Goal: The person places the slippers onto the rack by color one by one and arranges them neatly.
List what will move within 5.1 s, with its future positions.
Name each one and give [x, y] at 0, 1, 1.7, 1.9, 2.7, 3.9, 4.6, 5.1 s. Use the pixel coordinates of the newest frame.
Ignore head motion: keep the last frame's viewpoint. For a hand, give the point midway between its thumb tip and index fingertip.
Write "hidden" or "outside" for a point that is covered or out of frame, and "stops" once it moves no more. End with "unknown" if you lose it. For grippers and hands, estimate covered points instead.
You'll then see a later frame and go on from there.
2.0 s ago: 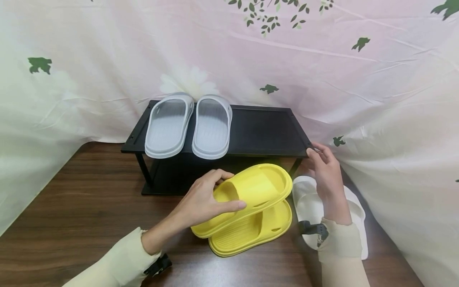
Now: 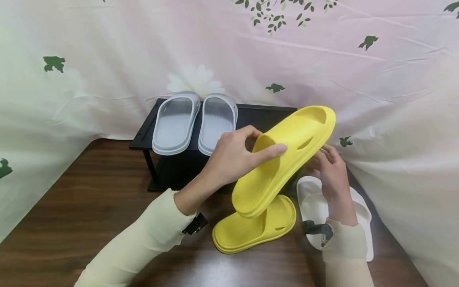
yellow slipper: [283, 159] [276, 124] [262, 118] [260, 121] [259, 127] [254, 125] stops
left hand: [277, 145] [278, 103] [274, 92] [270, 95] [269, 105] [286, 122] [283, 163] unknown

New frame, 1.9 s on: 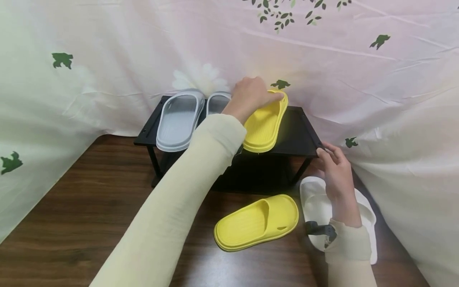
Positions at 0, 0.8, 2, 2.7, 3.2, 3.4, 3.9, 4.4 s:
left hand: [276, 96] [274, 106] [292, 124] [287, 167] unknown

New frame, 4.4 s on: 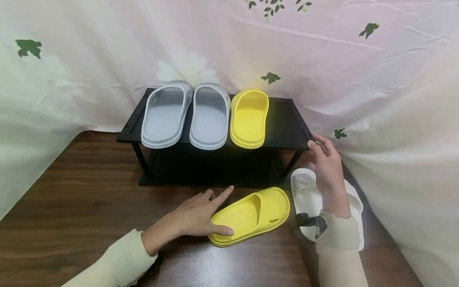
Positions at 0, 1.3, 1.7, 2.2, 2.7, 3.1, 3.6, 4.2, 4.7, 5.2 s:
yellow slipper: [250, 216] [252, 216] [254, 208] [256, 199] [260, 192] [270, 185] [278, 170] [285, 152] [292, 144] [295, 139]
left hand: [237, 211] [224, 218] [222, 214] [219, 206] [221, 202] [228, 198] [237, 190] [249, 180] [262, 175] [270, 172]

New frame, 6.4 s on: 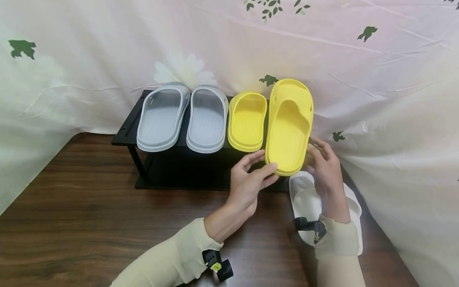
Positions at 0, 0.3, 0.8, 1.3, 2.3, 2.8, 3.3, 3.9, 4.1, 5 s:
left hand: [276, 159] [278, 157] [279, 155] [279, 152] [271, 162] [226, 172] [160, 168] [112, 151] [109, 146] [122, 133]
right hand: [313, 140] [314, 141] [314, 140] [313, 141] [324, 147] [340, 165] [366, 183] [378, 202] [376, 209] [362, 238]

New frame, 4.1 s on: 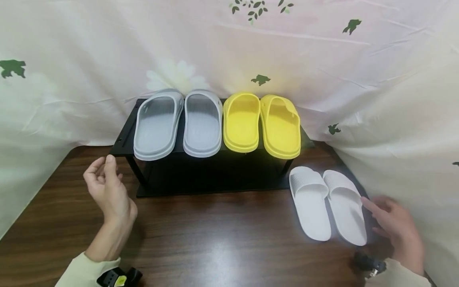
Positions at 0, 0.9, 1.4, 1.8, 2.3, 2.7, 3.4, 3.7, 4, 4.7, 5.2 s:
white slipper: [345, 206] [347, 208] [348, 202] [348, 197] [349, 190] [349, 181] [342, 167] [337, 163] [338, 154] [336, 137] [336, 128]
left hand: [107, 157] [119, 143] [122, 143] [119, 143] [118, 144] [118, 145] stops
right hand: [376, 200] [365, 230] [372, 229] unknown

